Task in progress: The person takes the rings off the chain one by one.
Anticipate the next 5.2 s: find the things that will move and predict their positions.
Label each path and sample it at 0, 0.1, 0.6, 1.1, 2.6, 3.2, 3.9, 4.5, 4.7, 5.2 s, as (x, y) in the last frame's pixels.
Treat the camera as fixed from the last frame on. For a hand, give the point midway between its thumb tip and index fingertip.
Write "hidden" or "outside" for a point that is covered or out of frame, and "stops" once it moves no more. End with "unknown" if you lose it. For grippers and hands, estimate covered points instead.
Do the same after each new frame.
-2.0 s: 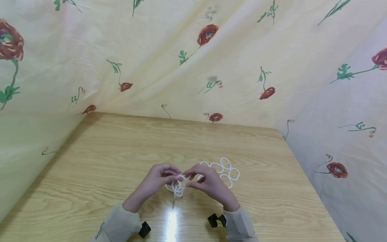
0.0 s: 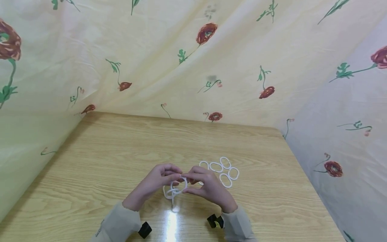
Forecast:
white plastic ring chain: (174, 190) (174, 190) (175, 189) (175, 184) (176, 179) (176, 183) (179, 186) stops
white plastic oval ring: hidden hidden (182, 180) (186, 175) (193, 169) (192, 169) stops
left hand: (188, 176) (188, 176) (186, 188) (186, 188) (181, 177) (184, 180) (187, 183) (189, 184) stops
right hand: (189, 186) (189, 185) (192, 180) (196, 174) (203, 169) (201, 171) stops

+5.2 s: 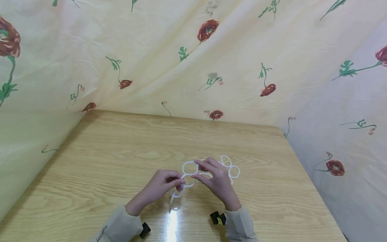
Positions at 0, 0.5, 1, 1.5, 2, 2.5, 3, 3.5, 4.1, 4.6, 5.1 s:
white plastic ring chain: (180, 186) (180, 186) (180, 186) (179, 186) (179, 186) (178, 186) (178, 186) (177, 186) (177, 186) (177, 185) (175, 181)
left hand: (191, 184) (190, 183) (189, 182) (188, 182) (187, 180) (186, 180) (186, 181) (185, 181) (185, 181) (184, 181) (182, 176)

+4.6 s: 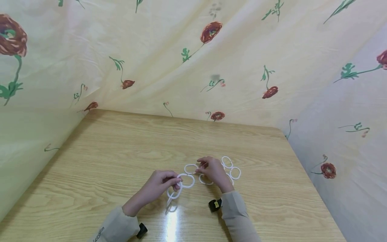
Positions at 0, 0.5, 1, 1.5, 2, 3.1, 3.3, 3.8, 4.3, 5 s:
white plastic ring chain: (179, 186) (177, 182) (176, 178) (176, 176) (177, 175) (178, 174) (177, 174) (178, 174) (178, 171) (178, 170)
left hand: (187, 182) (185, 176) (183, 173) (183, 171) (184, 171) (189, 176) (188, 177) (187, 177) (185, 174) (183, 172)
right hand: (203, 166) (201, 165) (196, 168) (193, 169) (193, 169) (193, 167) (193, 167) (195, 166) stops

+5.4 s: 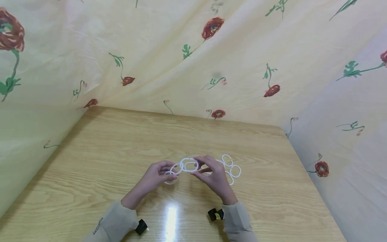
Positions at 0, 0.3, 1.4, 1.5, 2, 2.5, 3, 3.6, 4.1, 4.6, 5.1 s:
white plastic ring chain: (178, 169) (178, 170) (180, 173) (180, 173) (180, 175) (180, 176) (178, 180) (176, 184) (175, 182) stops
left hand: (183, 172) (183, 171) (188, 174) (188, 174) (188, 176) (188, 176) (188, 177) (187, 180) (186, 178) (185, 177) (185, 175)
right hand: (199, 167) (197, 167) (196, 172) (196, 173) (195, 175) (195, 175) (196, 177) (197, 180) stops

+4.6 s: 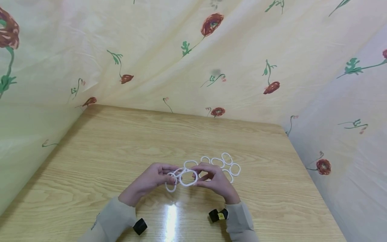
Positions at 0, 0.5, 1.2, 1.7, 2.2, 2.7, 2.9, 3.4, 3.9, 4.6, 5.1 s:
white plastic ring chain: (174, 179) (174, 177) (172, 175) (172, 175) (172, 174) (172, 174) (172, 174) (174, 174) (175, 172) (178, 172) (179, 172)
right hand: (198, 177) (199, 176) (198, 175) (199, 174) (200, 179) (201, 179) (202, 177) (199, 171) (196, 170) (193, 171) (192, 171)

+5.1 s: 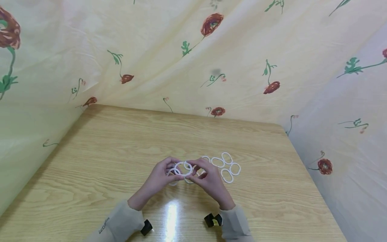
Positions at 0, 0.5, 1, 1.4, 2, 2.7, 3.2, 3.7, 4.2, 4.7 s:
left hand: (189, 171) (188, 172) (182, 168) (181, 172) (181, 173) (182, 170) stops
right hand: (192, 170) (196, 169) (199, 167) (200, 166) (200, 166) (196, 170) (194, 171) (194, 171) (194, 172) (194, 177)

